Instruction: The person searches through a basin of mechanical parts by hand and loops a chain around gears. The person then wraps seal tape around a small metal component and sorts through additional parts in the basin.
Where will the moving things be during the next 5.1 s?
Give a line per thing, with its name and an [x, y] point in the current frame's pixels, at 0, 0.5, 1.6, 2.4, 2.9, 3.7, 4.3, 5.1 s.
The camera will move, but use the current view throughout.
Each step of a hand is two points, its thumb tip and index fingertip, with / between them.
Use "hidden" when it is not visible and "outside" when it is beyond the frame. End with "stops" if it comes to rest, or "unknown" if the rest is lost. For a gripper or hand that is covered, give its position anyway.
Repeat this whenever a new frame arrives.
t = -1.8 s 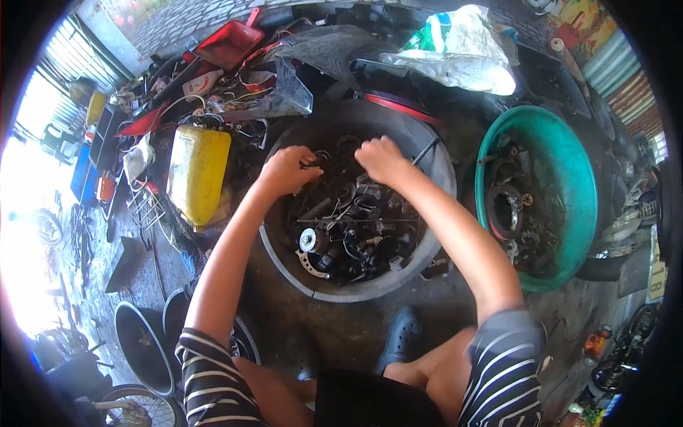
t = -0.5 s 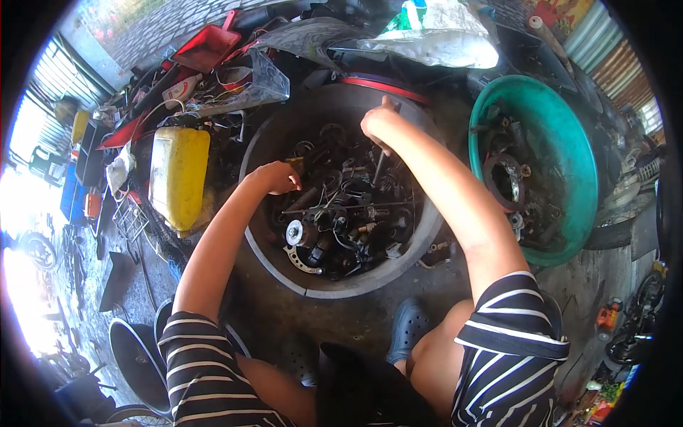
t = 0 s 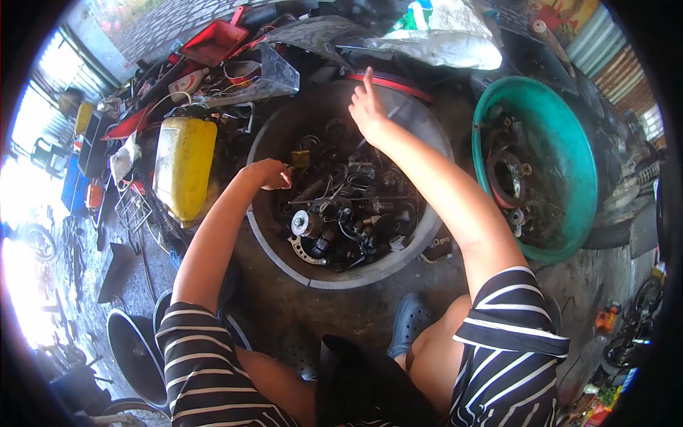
round silver-faced part with attached wiring: [303, 222] [303, 222] [300, 174] [340, 131] stops
long thin metal rod: [357, 199] [357, 199] [357, 199] [357, 199] [357, 199] [344, 203] [344, 153] [353, 153]
left hand: [287, 187]/[289, 185] [282, 182]/[284, 179] [309, 137]/[313, 132] [309, 196]/[301, 184] [307, 206]/[301, 190] [308, 188]/[296, 183] [304, 163]/[291, 165] [320, 179]/[317, 172]
right hand: [369, 116]/[369, 110] [356, 185]/[351, 176] [324, 129]/[323, 123] [368, 187]/[363, 173] [384, 183]/[380, 169] [390, 199]/[385, 193] [383, 151]/[376, 146] [390, 223]/[384, 209]

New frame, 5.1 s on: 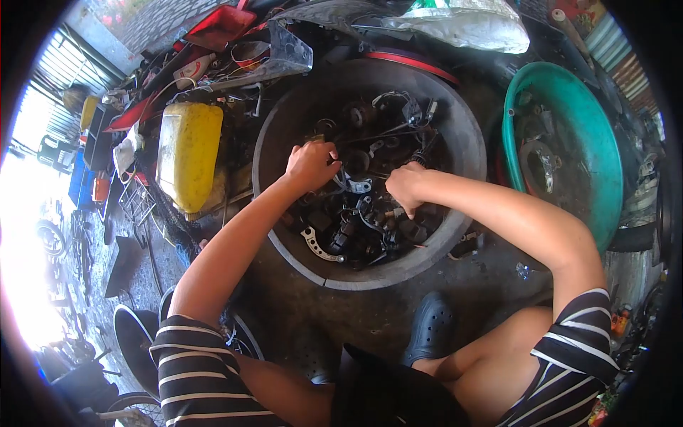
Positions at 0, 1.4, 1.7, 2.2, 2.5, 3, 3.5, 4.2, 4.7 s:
large steel sprocket: hidden hidden hidden hidden hidden hidden hidden [367, 185] [345, 199]
left hand: [338, 166]/[334, 158] [342, 177]/[335, 171] [330, 186]/[319, 176] [340, 189]/[327, 179] [336, 184]/[325, 179] [332, 195]/[320, 190] [327, 209]/[309, 201] [296, 217]/[285, 211] [310, 231]/[295, 216]
right hand: [416, 217]/[409, 201] [403, 160]/[403, 152] [415, 147]/[410, 145] [401, 141]/[398, 137] [400, 142]/[396, 138] [396, 140]/[394, 140] [398, 148]/[400, 136] [377, 191]/[375, 184] [358, 189]/[347, 183]

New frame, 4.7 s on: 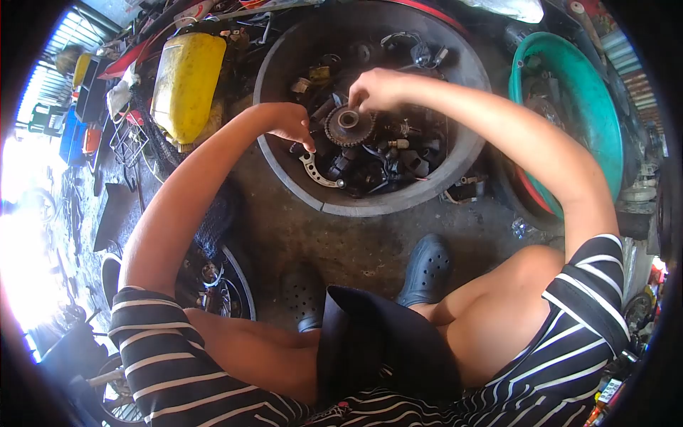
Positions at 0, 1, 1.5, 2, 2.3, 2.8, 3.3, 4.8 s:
dark timing chain loop: hidden [366, 100] [368, 95] [363, 104] [364, 104] [363, 106] [355, 110] [361, 100]
small steel sprocket: hidden hidden hidden [376, 88] [376, 78] [372, 79] [367, 98] [359, 93]
left hand: [311, 151]/[295, 138] [328, 80]/[329, 90] [355, 46]/[359, 66] [351, 88]/[341, 86] [353, 97]/[346, 94] [355, 97]/[348, 95] [346, 86]/[344, 86] [356, 77]/[354, 86]
right hand: [364, 112]/[353, 106] [365, 85]/[354, 72] [374, 79]/[371, 77] [387, 86]/[394, 82] [385, 76]/[387, 75] [383, 78]/[392, 73] [376, 97]/[379, 95] [376, 87]/[374, 83]

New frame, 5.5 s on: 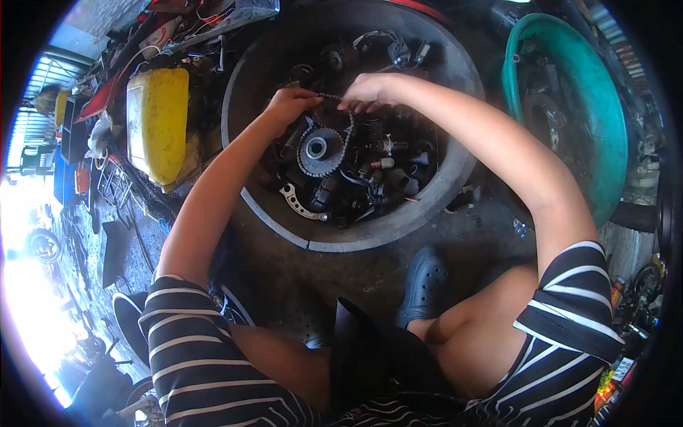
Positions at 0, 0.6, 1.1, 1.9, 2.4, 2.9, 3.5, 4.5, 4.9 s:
dark timing chain loop: [336, 120] [337, 122] [335, 123] [330, 122] stops
left hand: [321, 101]/[317, 99] [326, 104]/[321, 103] [331, 109]/[319, 102] [324, 105]/[319, 101] [325, 103]/[322, 102] [327, 103]/[322, 98] [331, 107]/[331, 108] [325, 107]/[322, 101] [318, 111]/[318, 103]
right hand: [337, 107]/[344, 111] [344, 105]/[343, 103] [344, 100]/[347, 98] [339, 99]/[336, 94] [349, 111]/[336, 94] [330, 69]/[336, 67] [377, 102]/[382, 98] [340, 88]/[336, 82] [349, 105]/[357, 110]

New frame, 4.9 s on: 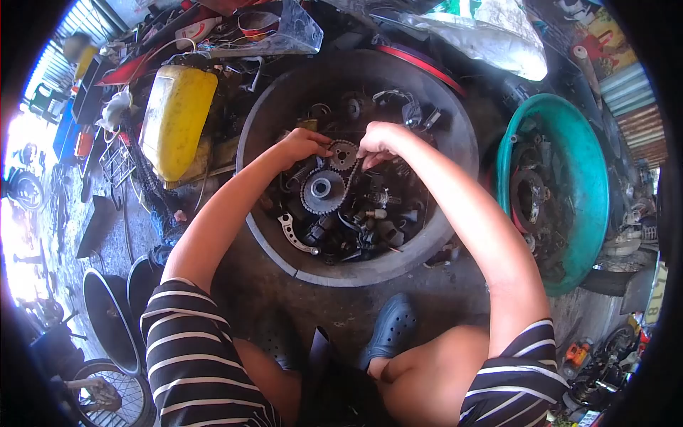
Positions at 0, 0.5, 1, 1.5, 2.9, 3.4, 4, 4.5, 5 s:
large steel sprocket: [322, 191] [322, 191] [322, 191] [318, 186] [342, 139] [335, 185] [333, 188] [365, 162] [380, 156]
dark timing chain loop: [337, 171] [336, 170] [335, 172] [327, 165] [332, 109] [337, 159] [332, 166] [367, 140] [400, 145]
small steel sprocket: [341, 155] [343, 154] [341, 158] [333, 145] [354, 100] [356, 149] hidden hidden hidden
left hand: [330, 155]/[331, 146] [317, 151]/[320, 146] [328, 155]/[323, 148] [321, 146]/[315, 144] [314, 107]/[302, 86] [324, 174]/[315, 160] [301, 180]/[290, 157] [296, 220]/[295, 188] [283, 215]/[282, 189]
right hand: [359, 156]/[365, 161] [358, 149]/[357, 152] [355, 160]/[361, 161] [344, 147]/[351, 135] [352, 109]/[358, 87] [360, 165]/[360, 150] [341, 150]/[341, 139] [375, 113]/[366, 100] [423, 142]/[426, 128]

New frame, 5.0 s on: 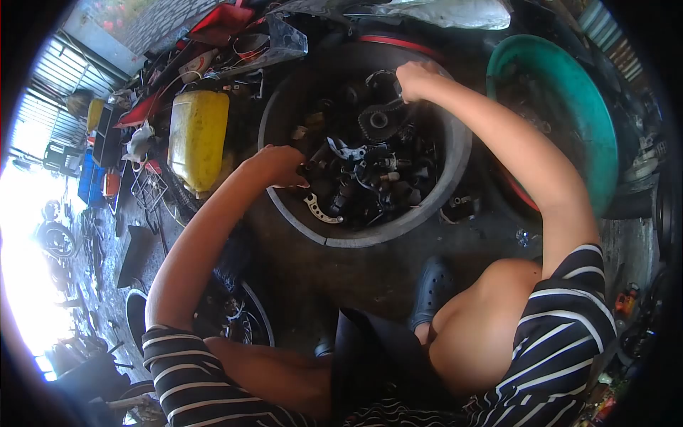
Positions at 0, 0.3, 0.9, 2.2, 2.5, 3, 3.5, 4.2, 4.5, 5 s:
dark timing chain loop: [392, 109] [388, 112] [380, 117] hidden hidden hidden hidden hidden hidden hidden
round stator coil with wires: hidden hidden hidden [354, 145] [354, 96] [361, 102] stops
small pale cylindrical part: [391, 176] [391, 176] [391, 176] [391, 176] [391, 176] [391, 176] [385, 176] [376, 177] [354, 88] hidden
left hand: [304, 187]/[300, 168] [297, 188]/[292, 173] [303, 184]/[302, 178] [343, 200]/[324, 185] [346, 197]/[325, 190] [352, 201]/[332, 193] [348, 206]/[336, 188] [349, 207]/[334, 192] [350, 209]/[335, 191] [349, 203]/[335, 191]
right hand: [410, 101]/[410, 90] [388, 146]/[383, 134] [372, 181]/[373, 174] [357, 108]/[363, 103] [365, 67]/[375, 67] [397, 168]/[401, 159] [394, 185]/[391, 179] [367, 173]/[374, 181] [371, 103]/[377, 115] [392, 145]/[392, 143]

